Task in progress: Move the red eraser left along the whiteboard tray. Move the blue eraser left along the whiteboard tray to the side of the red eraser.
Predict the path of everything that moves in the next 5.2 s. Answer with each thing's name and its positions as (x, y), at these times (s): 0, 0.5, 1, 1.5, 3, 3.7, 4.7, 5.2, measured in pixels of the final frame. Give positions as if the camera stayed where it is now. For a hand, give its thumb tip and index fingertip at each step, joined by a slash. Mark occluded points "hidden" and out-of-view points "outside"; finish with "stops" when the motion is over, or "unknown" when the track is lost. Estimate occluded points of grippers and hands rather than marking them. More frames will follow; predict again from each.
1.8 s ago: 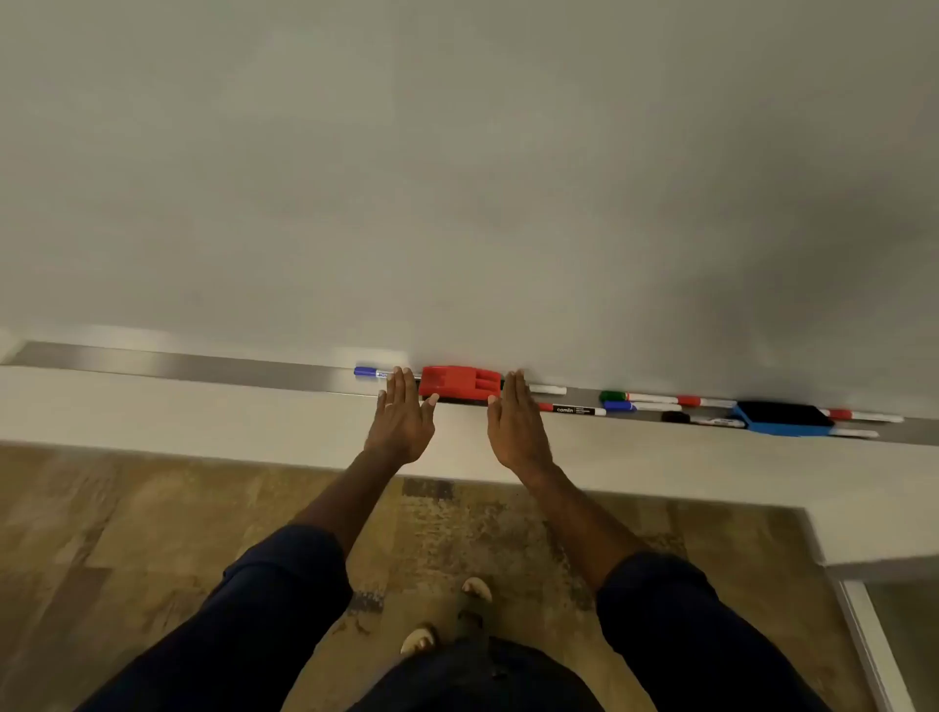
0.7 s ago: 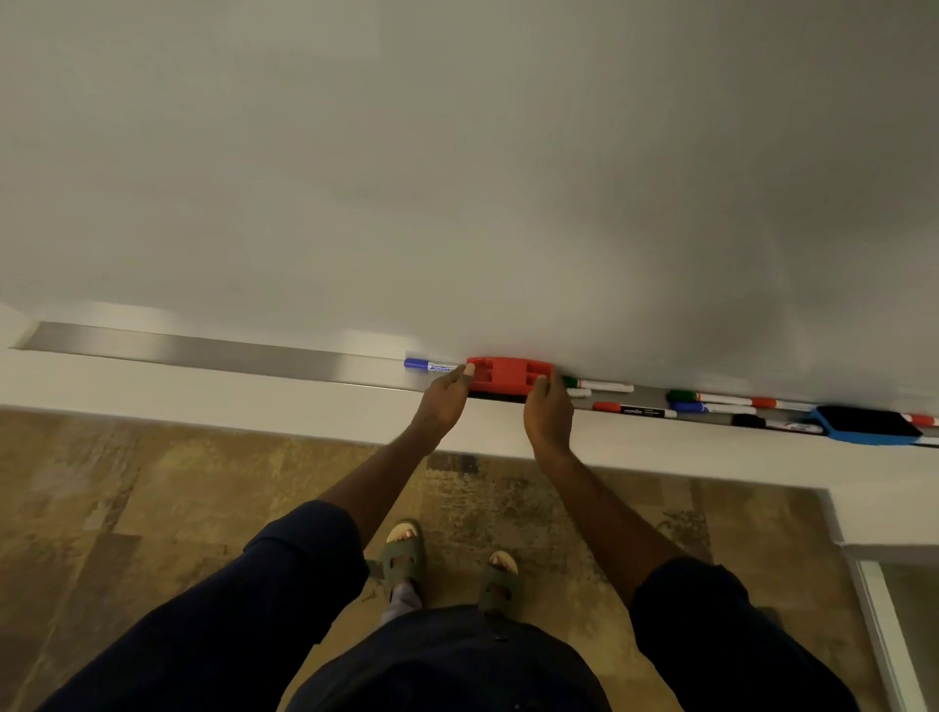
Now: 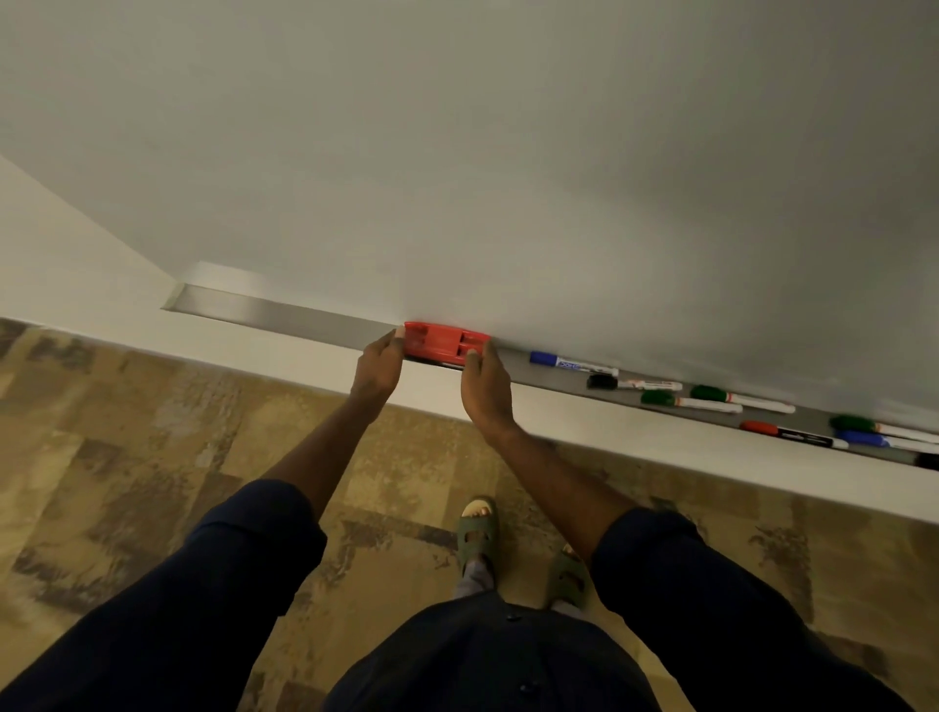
red eraser: (445, 344) (406, 339) stops
left hand: (404, 328)/(420, 339) (368, 325)/(376, 340) (387, 348)/(370, 326) (473, 391)/(444, 353) outside outside outside outside
right hand: (477, 353)/(472, 353) (436, 347)/(432, 352) (438, 371)/(456, 340) (540, 417)/(564, 372) outside outside outside outside

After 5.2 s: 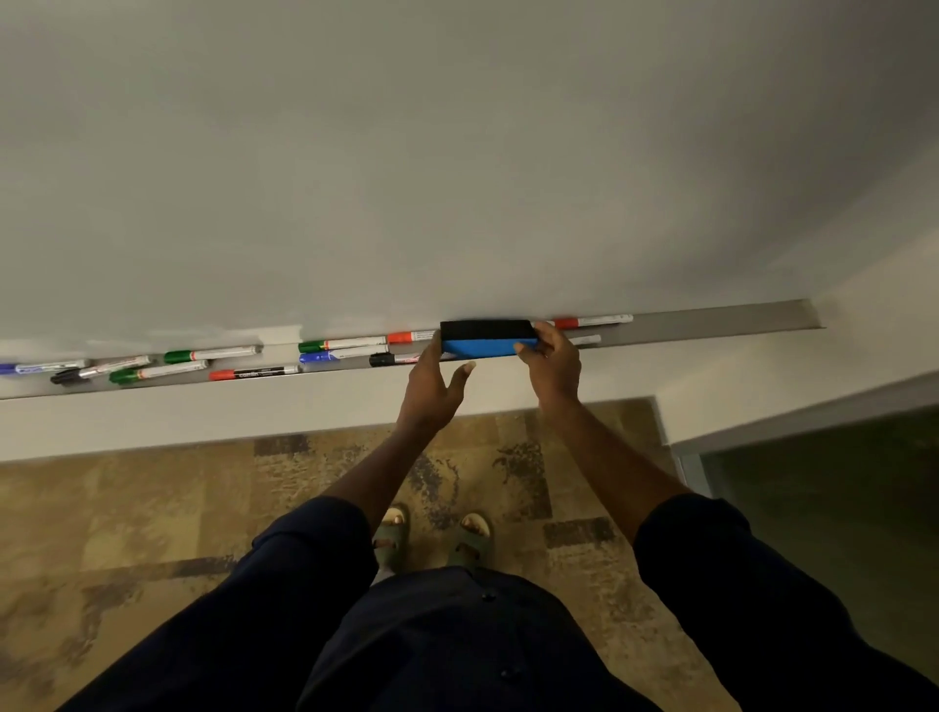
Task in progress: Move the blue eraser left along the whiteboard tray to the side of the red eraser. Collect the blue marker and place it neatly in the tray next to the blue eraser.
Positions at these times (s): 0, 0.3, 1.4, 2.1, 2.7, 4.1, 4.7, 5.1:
blue eraser: (489, 338) (476, 337) (363, 351) (115, 369) outside outside outside outside
blue marker: (41, 367) (41, 367) (41, 367) (41, 367) hidden (18, 368) (61, 375) (90, 340)
left hand: (471, 364)/(445, 330) (453, 341)/(430, 328) (292, 350)/(296, 344) outside/(25, 380) outside outside outside (53, 368)/(62, 336)
right hand: (519, 346)/(536, 327) (511, 340)/(524, 332) (398, 333)/(390, 366) (116, 347)/(124, 374) outside (6, 377)/(0, 371) (45, 368)/(42, 360) (67, 345)/(62, 324)

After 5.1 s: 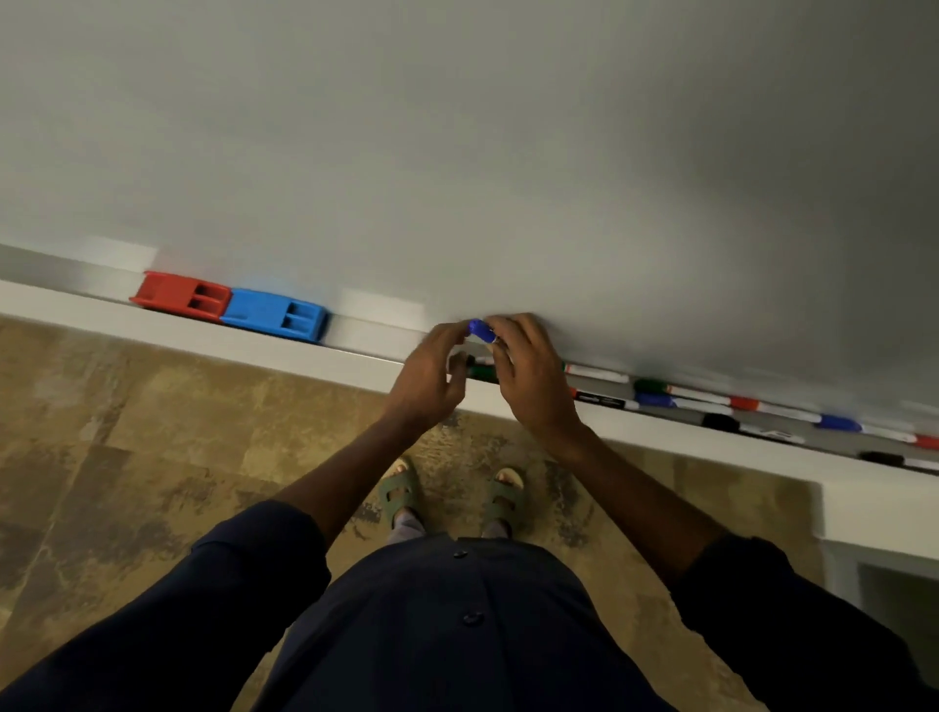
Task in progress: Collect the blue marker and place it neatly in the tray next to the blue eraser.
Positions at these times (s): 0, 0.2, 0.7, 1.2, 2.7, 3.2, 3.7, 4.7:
blue marker: (487, 333) (560, 358) (602, 406) (649, 409) (776, 426) (666, 399) (489, 373) (347, 345)
blue marker: (682, 404) (682, 404) (676, 404) (678, 397) (790, 426) (676, 394) (500, 363) (362, 336)
blue marker: (866, 429) (866, 429) (866, 429) (866, 429) (800, 425) (676, 384) (506, 353) (371, 326)
left hand: (463, 357)/(471, 325) (565, 385)/(569, 356) (619, 420)/(616, 390) (675, 413)/(669, 407) (815, 436)/(797, 415) (705, 401)/(705, 402) (507, 361)/(506, 363) (396, 378)/(396, 332)
right hand: (496, 344)/(491, 319) (563, 363)/(574, 342) (701, 411)/(690, 397) (689, 406)/(694, 391) (835, 431)/(845, 398) (723, 403)/(713, 375) (544, 380)/(545, 367) (410, 338)/(405, 334)

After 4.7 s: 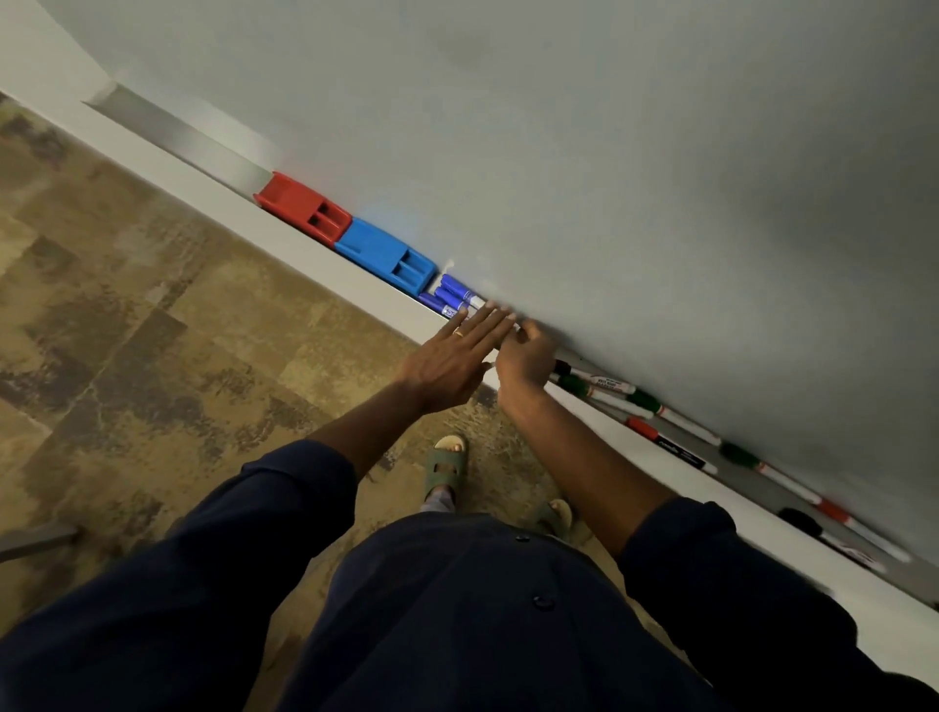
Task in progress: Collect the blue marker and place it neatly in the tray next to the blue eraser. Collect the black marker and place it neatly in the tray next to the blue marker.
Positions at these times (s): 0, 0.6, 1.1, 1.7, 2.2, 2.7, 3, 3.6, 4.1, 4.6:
black marker: (594, 377) (594, 377) (587, 375) (663, 416) (698, 508) (779, 556) (848, 563) (866, 596) (872, 582) (800, 524)
black marker: (832, 542) (832, 542) (832, 542) (832, 542) (824, 536) (830, 525) (832, 551) (851, 586) (862, 572) (794, 517)
black marker: outside outside outside outside outside outside outside outside outside (795, 497)
left hand: (491, 365)/(504, 317) (492, 367)/(494, 312) (522, 370)/(516, 316) (662, 427)/(667, 415) (708, 494)/(698, 476) (791, 545)/(770, 520) (857, 550)/(846, 527) (882, 584)/(857, 560) (880, 568)/(861, 556) (801, 504)/(793, 494)
right hand: (515, 328)/(509, 320) (534, 337)/(525, 321) (607, 386)/(590, 361) (667, 439)/(679, 413) (829, 551)/(832, 525) (842, 545)/(847, 521) (865, 563)/(869, 542) outside outside (829, 514)/(830, 504)

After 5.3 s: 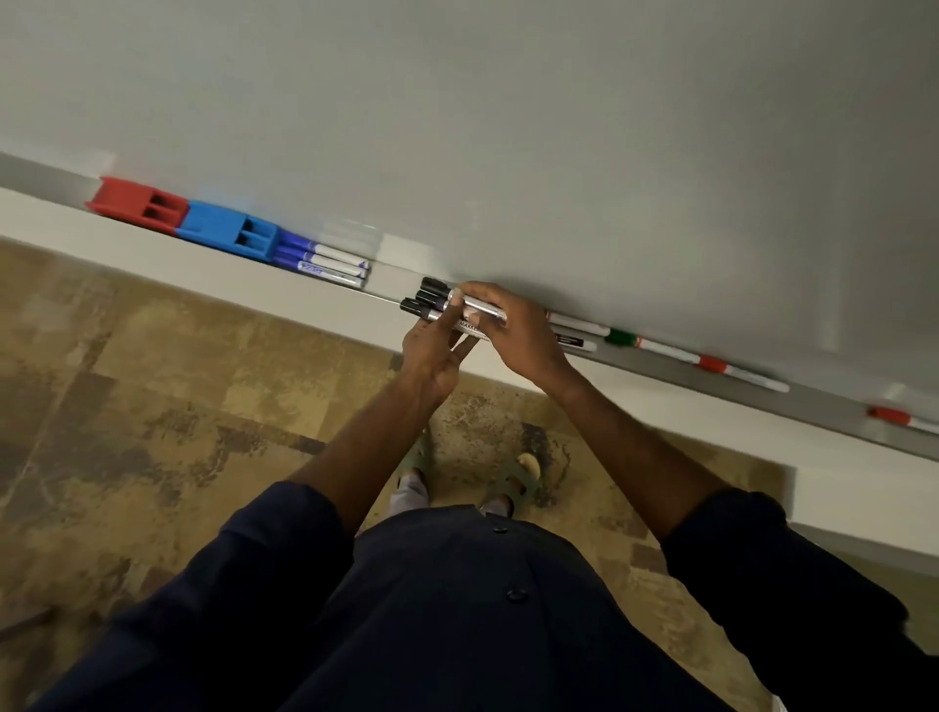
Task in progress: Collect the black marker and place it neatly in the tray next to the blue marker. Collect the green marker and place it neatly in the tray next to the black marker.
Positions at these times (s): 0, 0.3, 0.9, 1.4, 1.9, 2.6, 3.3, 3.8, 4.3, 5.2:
black marker: (446, 320) (413, 302) (398, 295) (396, 294) (406, 298) stops
black marker: (458, 311) (419, 289) (400, 281) (405, 285) stops
black marker: (465, 299) (429, 281) (411, 271) stops
green marker: hidden hidden hidden hidden (478, 303) (523, 307) (564, 308) (492, 346) (561, 341) (564, 372)
green marker: (572, 323) (572, 323) (572, 323) (572, 323) (572, 323) (572, 323) (565, 325) (560, 326) (597, 327) (577, 353)
green marker: (653, 346) (653, 346) (653, 346) (653, 346) (653, 346) (653, 346) (653, 346) (653, 346) (653, 346) (632, 338)
left hand: (462, 300)/(461, 299) (421, 282)/(420, 284) (379, 277)/(405, 301) (403, 334)/(416, 273) (417, 329)/(414, 281) (462, 344)/(466, 306) (562, 322)/(565, 286) (512, 327)/(503, 316) (582, 328)/(577, 305) (588, 351)/(579, 347)
right hand: (474, 314)/(463, 289) (454, 291)/(460, 283) (435, 285)/(443, 277) (438, 298)/(441, 283) (468, 304)/(463, 286) (512, 303)/(513, 286) (576, 298)/(585, 277) (588, 333)/(575, 319) (596, 341)/(603, 325) (651, 355)/(655, 331)

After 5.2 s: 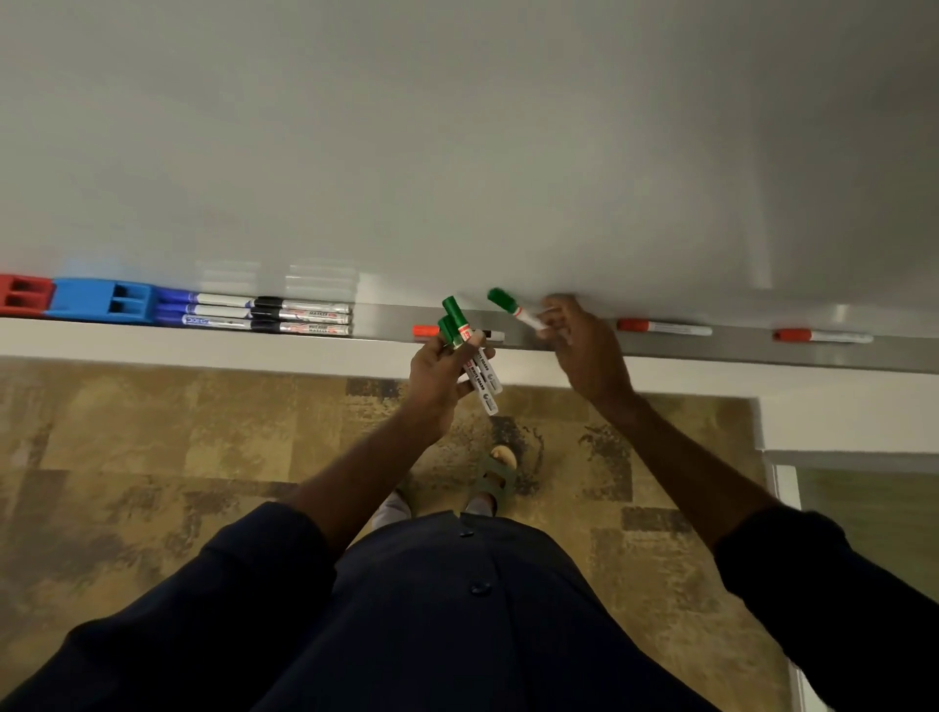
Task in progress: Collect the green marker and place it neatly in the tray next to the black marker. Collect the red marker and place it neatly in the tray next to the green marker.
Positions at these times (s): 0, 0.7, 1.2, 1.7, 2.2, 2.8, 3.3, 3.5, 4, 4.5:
green marker: (469, 366) (402, 368) (423, 349) (409, 333) (394, 332) stops
green marker: (472, 345) (398, 352) (416, 335) (404, 322) (395, 321) stops
green marker: (527, 317) (400, 336) (418, 323) (405, 310) (397, 311) stops
red marker with black label: (458, 333) (465, 333) (531, 341) (531, 341) (531, 341) (527, 332) (560, 345) (568, 344) (589, 332) (640, 358)
red marker: (665, 327) (665, 327) (665, 327) (665, 327) (665, 327) (665, 327) (665, 327) (653, 328) (591, 327) (635, 355)
left hand: (479, 342)/(476, 338) (411, 340)/(399, 336) (421, 326)/(429, 325) (399, 336)/(420, 349) (405, 355)/(405, 314) (443, 348)/(448, 319) (565, 346)/(569, 324) (578, 344)/(575, 329) (607, 337)/(614, 329) (671, 359)/(662, 355)
right hand: (545, 330)/(543, 306) (470, 360)/(470, 335) (468, 339)/(481, 324) (434, 318)/(436, 309) (444, 315)/(441, 306) (526, 331)/(522, 320) (584, 332)/(576, 318) (680, 340)/(669, 319) (622, 327)/(620, 306) (807, 338)/(788, 321)

